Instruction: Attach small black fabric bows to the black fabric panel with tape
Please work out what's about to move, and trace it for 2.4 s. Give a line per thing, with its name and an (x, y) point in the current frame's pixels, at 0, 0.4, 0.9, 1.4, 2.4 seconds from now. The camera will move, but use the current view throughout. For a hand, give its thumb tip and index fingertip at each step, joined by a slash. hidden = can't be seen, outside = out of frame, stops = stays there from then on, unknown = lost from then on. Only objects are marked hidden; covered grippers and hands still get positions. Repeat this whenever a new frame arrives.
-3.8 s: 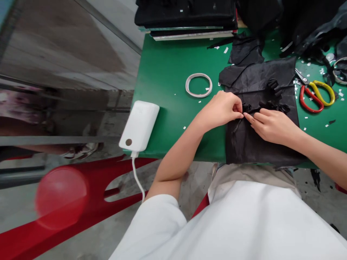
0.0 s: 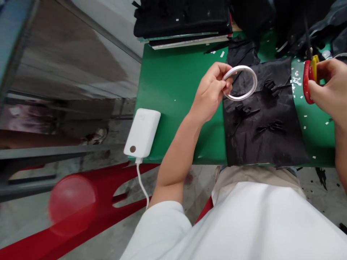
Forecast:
white tape roll: (240, 82) (243, 81) (242, 80) (243, 81) (247, 82)
scissors with red and yellow handles: (310, 68) (297, 79) (280, 90) (280, 91) (273, 93)
left hand: (230, 77)/(234, 77) (245, 83)/(247, 72) (246, 86)/(243, 81) (246, 91)/(244, 82) (251, 95)/(247, 88)
right hand: (302, 84)/(308, 78) (278, 94)/(300, 88) (275, 102)/(282, 92) (273, 105)/(279, 87) (272, 100)/(277, 95)

